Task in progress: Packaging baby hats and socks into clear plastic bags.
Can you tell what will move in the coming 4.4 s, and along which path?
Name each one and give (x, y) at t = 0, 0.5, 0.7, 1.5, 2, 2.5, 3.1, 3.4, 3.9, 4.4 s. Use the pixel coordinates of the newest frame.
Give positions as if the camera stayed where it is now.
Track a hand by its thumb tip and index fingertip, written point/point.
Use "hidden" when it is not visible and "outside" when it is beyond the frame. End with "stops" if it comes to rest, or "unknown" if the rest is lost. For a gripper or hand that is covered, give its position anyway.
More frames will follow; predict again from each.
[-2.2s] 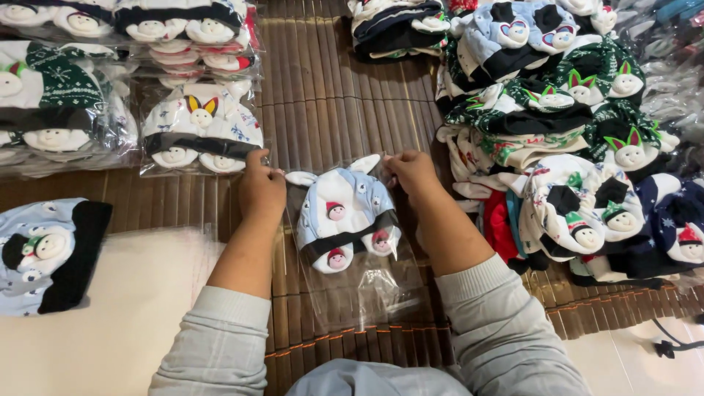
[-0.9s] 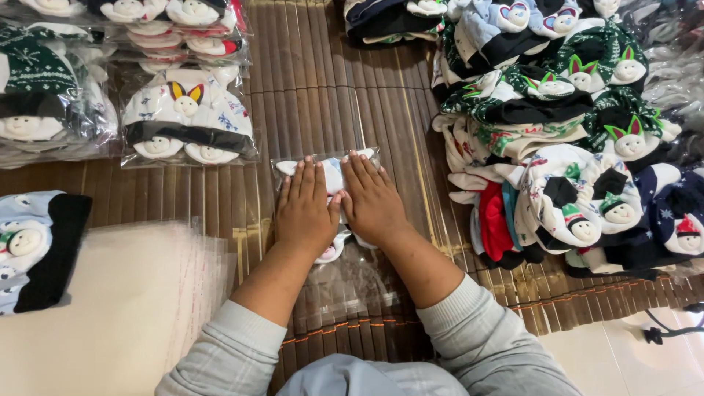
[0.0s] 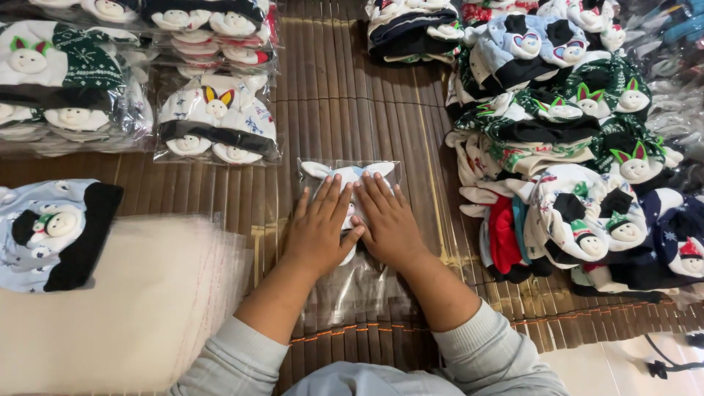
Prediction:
left hand: (363, 229)/(351, 183) (364, 227)/(351, 183) (363, 226)/(350, 182) (334, 265)/(331, 208) (333, 258)/(332, 207) (332, 250)/(331, 206) (345, 258)/(336, 204) (359, 201)/(355, 165) (357, 200)/(348, 168) (353, 196)/(342, 162)
right hand: (354, 220)/(356, 183) (353, 217)/(356, 182) (353, 217)/(356, 183) (389, 260)/(385, 208) (385, 258)/(384, 206) (384, 249)/(385, 203) (390, 257)/(382, 205) (360, 202)/(362, 168) (357, 199)/(356, 170) (361, 195)/(367, 159)

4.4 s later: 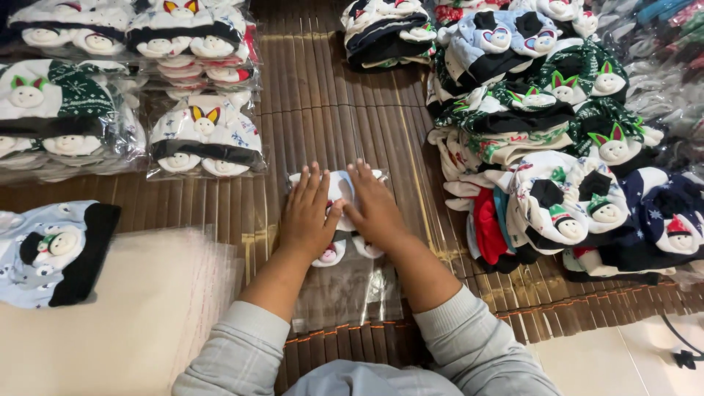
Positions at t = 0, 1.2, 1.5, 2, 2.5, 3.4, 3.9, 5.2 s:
clear bag with light blue hat and socks: (342, 222) (349, 225) (347, 226) (348, 229) (349, 229) (349, 231) (349, 229) (349, 208)
left hand: (339, 204)/(326, 172) (299, 269)/(300, 269) (292, 270)/(294, 269) (297, 268)/(299, 266) (297, 275)/(299, 272) (298, 282)/(301, 274) (293, 268)/(299, 263) (300, 249)/(297, 247)
right hand: (347, 203)/(351, 169) (408, 258)/(408, 258) (408, 260)/(407, 261) (408, 264)/(408, 262) (406, 267)/(406, 264) (406, 270)/(405, 267) (410, 261)/(409, 257) (405, 238)/(404, 239)

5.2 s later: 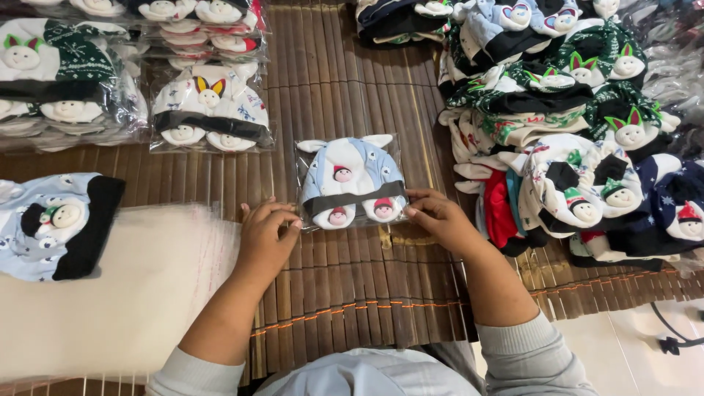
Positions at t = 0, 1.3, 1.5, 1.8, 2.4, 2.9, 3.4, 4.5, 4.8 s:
clear bag with light blue hat and socks: (351, 184) (347, 187) (348, 188) (346, 188) (345, 190) (340, 193) stops
left hand: (300, 225)/(297, 222) (290, 222)/(285, 222) (297, 212)/(290, 218) (297, 214)/(290, 217) (293, 216)/(289, 217) (327, 184)/(312, 162) (361, 198)/(332, 155) (354, 185)/(329, 159) (351, 186)/(328, 160)
right hand: (408, 215)/(406, 215) (405, 215)/(407, 217) (405, 210)/(406, 212) (405, 207)/(403, 209) (404, 210)/(404, 210) (368, 175)/(374, 154) (335, 187)/(342, 152) (335, 179)/(339, 154) (337, 180)/(339, 155)

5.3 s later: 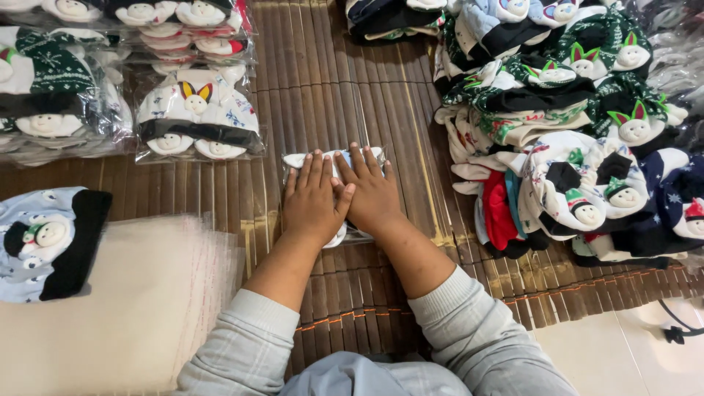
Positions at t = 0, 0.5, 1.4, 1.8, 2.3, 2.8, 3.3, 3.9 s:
left hand: (352, 187)/(327, 160) (329, 182)/(327, 156) (331, 184)/(328, 152) (324, 181)/(315, 145) (316, 169)/(312, 139) (342, 196)/(333, 166) (270, 192)/(262, 169) (275, 209)/(310, 219)
right hand: (335, 183)/(338, 156) (338, 177)/(338, 148) (340, 179)/(340, 151) (344, 173)/(350, 144) (362, 167)/(359, 137) (343, 193)/(344, 161) (333, 251)/(325, 193) (336, 247)/(331, 204)

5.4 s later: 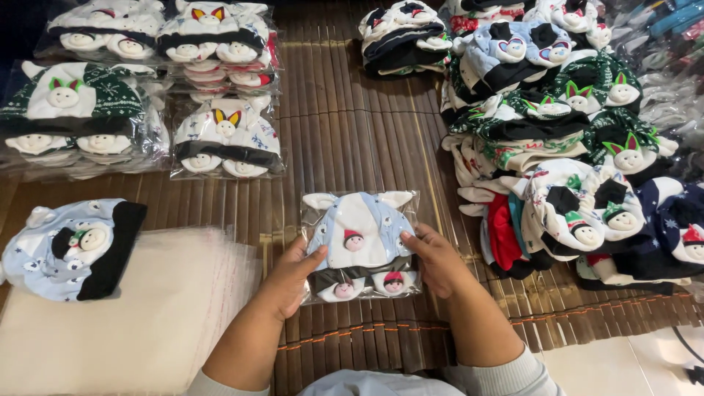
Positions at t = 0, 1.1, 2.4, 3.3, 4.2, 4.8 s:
clear bag with light blue hat and socks: (361, 245) (233, 130) (225, 127) stops
left hand: (322, 247)/(323, 232) (197, 120)/(177, 112) (276, 174)/(250, 123) (329, 190)/(311, 146) (350, 209)/(337, 175) (352, 211)/(339, 175)
right hand: (405, 232)/(401, 229) (399, 236)/(397, 213) (396, 233)/(391, 218) (396, 232)/(390, 221) (394, 86)/(395, 60) (393, 46)/(390, 34)

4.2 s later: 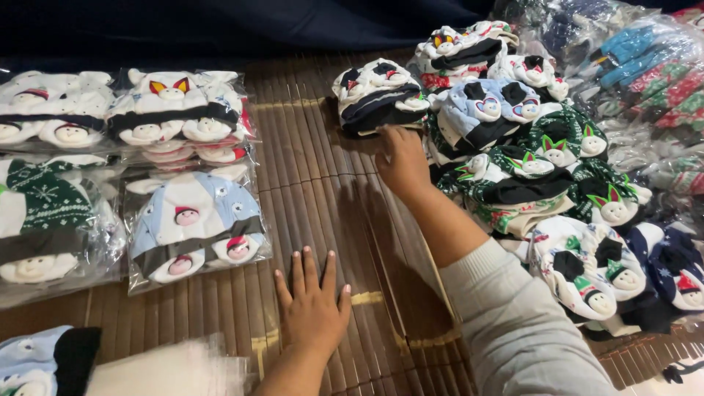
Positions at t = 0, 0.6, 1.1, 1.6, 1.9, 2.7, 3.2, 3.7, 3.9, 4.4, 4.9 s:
white dotted baby hat with navy brim: (378, 93) (380, 98) (379, 90) (390, 41) (365, 67) (377, 300) (360, 290) (358, 303) stops
white baby sock with snowman face: (352, 84) (356, 91) (358, 87) (386, 25) (367, 58) (348, 288) (335, 285) (300, 291) (263, 289) (270, 303) (269, 307)
white baby sock with snowman face: (391, 75) (393, 78) (408, 59) (428, 34) (405, 58) (400, 284) (383, 281) (382, 281) (413, 263) (420, 271) (416, 268)
left hand: (346, 289)/(328, 253) (349, 292)/(331, 254) (349, 293)/(333, 254) (351, 291)/(333, 255) (350, 291)/(333, 255) (316, 272)/(320, 270) (354, 328)/(357, 289) (288, 306)/(290, 283) (261, 312)/(259, 288) (281, 340)/(286, 328) (357, 346)/(362, 300)
right hand: (380, 155)/(379, 131) (369, 108)/(364, 97) (374, 86)/(375, 83) (400, 37)/(398, 28) (370, 78)/(367, 66) (363, 347)/(357, 320) (372, 326)/(365, 293) (390, 305)/(386, 293) (430, 273)/(424, 266) (412, 298)/(411, 284) (412, 297)/(404, 277)

